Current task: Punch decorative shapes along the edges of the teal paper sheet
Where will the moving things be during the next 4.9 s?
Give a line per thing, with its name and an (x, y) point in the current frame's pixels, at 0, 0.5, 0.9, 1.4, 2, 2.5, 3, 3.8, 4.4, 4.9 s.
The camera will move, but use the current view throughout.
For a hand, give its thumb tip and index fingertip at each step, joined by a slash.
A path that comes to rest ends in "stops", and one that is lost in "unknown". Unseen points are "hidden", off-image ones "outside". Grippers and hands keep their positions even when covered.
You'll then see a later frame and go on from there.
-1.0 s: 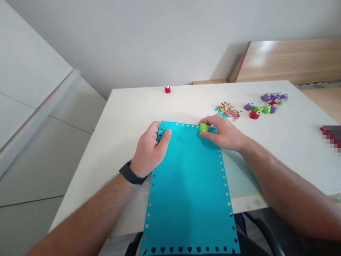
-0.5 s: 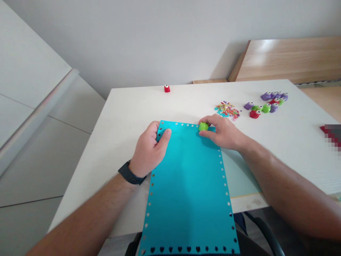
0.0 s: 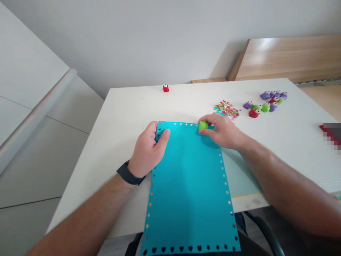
small green craft punch: (203, 125) (202, 124) (206, 121) (205, 123) (206, 125) (205, 125) (205, 122) (218, 106) (220, 108) (217, 109)
right hand: (200, 131)/(199, 127) (201, 130)/(198, 124) (204, 127)/(201, 122) (204, 128)/(201, 124) (203, 131)/(200, 126) (202, 130)/(201, 126) (203, 128)/(201, 123) (223, 100)/(214, 109) (217, 107)/(219, 113) (217, 108)/(217, 115)

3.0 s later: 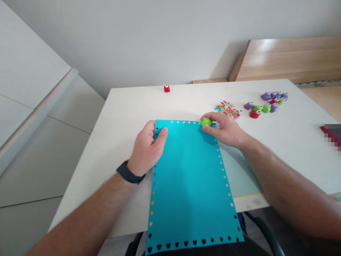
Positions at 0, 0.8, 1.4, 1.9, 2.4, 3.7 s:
small green craft punch: (206, 122) (219, 107) (221, 108) (218, 110) (218, 110) hidden
right hand: (204, 128)/(202, 123) (224, 100)/(215, 109) (218, 108)/(220, 114) (218, 108)/(218, 115) (220, 106)/(219, 114) unknown

